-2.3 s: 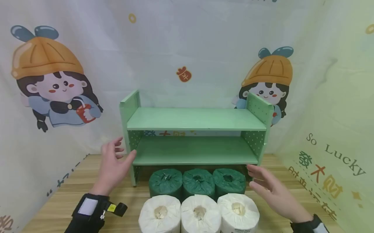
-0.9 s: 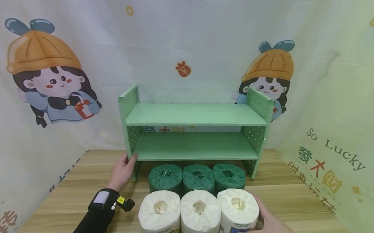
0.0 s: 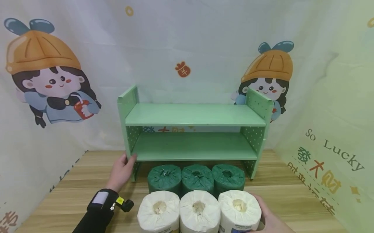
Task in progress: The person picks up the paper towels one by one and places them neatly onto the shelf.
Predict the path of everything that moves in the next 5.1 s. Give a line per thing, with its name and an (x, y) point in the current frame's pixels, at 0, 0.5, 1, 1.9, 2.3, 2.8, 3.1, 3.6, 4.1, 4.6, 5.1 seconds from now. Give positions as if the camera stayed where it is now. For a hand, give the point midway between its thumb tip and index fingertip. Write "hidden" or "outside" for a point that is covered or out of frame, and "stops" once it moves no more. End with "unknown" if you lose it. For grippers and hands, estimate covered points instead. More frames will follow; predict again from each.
white-wrapped paper roll: (240, 214) (241, 214) (248, 212) (240, 184) (216, 163) (199, 152) (195, 151) (186, 147) (174, 142) (165, 141) (159, 140)
right hand: (236, 202) (239, 202) (245, 200) (238, 171) (213, 152) (198, 142) (195, 142) (186, 140) (173, 137) (168, 136) (167, 136)

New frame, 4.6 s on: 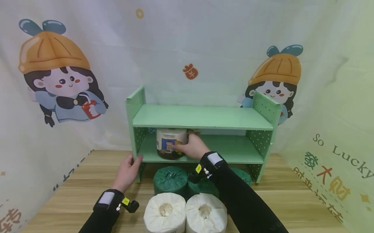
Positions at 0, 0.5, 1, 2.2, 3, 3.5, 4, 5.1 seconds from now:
right hand: (174, 138) (173, 137) (173, 139) (202, 164) (213, 206) (211, 210) (212, 213) (215, 207)

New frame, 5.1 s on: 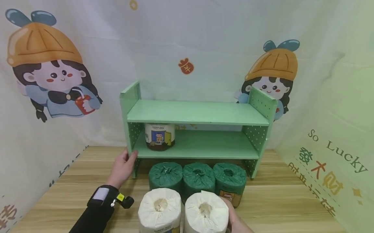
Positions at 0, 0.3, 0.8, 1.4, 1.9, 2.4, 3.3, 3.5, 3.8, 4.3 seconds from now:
white-wrapped paper roll: (206, 216) (207, 217) (208, 216) (209, 217) (210, 217) (211, 214) (207, 163) (207, 157) (205, 152) (203, 145)
right hand: (210, 202) (209, 207) (212, 206) (213, 205) (214, 203) (212, 202) (206, 155) (204, 148) (203, 144) (201, 139)

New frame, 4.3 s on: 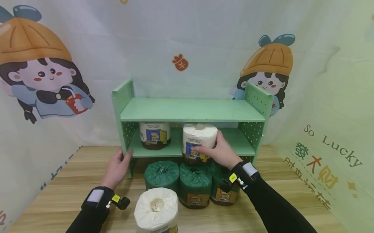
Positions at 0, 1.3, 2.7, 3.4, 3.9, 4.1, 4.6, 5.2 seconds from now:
white-wrapped paper roll: (199, 144) (193, 135) stops
right hand: (197, 137) (192, 130) (201, 134) (195, 159) (176, 189) (171, 196) (169, 203) (167, 203)

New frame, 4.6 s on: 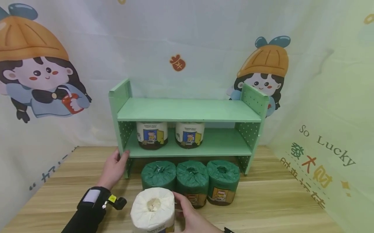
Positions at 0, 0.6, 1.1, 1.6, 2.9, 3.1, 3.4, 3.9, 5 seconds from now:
white-wrapped paper roll: (153, 213) (154, 213) (157, 216) (159, 218) (162, 217) (163, 217) (166, 215) (182, 205) (226, 152)
right hand: (166, 203) (164, 203) (166, 210) (169, 211) (170, 207) (170, 206) (173, 204) (186, 190) (223, 144)

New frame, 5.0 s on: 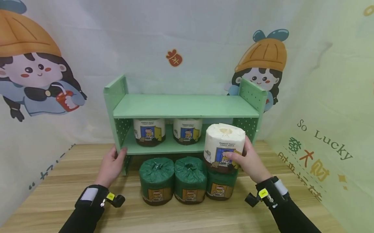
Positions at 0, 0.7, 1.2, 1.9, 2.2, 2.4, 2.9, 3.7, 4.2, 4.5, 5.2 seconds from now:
white-wrapped paper roll: (224, 148) (226, 139) (224, 134) stops
left hand: (126, 143) (127, 142) (126, 143) (126, 143) (126, 143) (126, 143) (125, 142) (141, 157) (147, 168) (149, 171) (149, 174)
right hand: (221, 141) (225, 133) (223, 129) (223, 127) (221, 127) (222, 126) (226, 130) (251, 130) (237, 138) (237, 141) (237, 141)

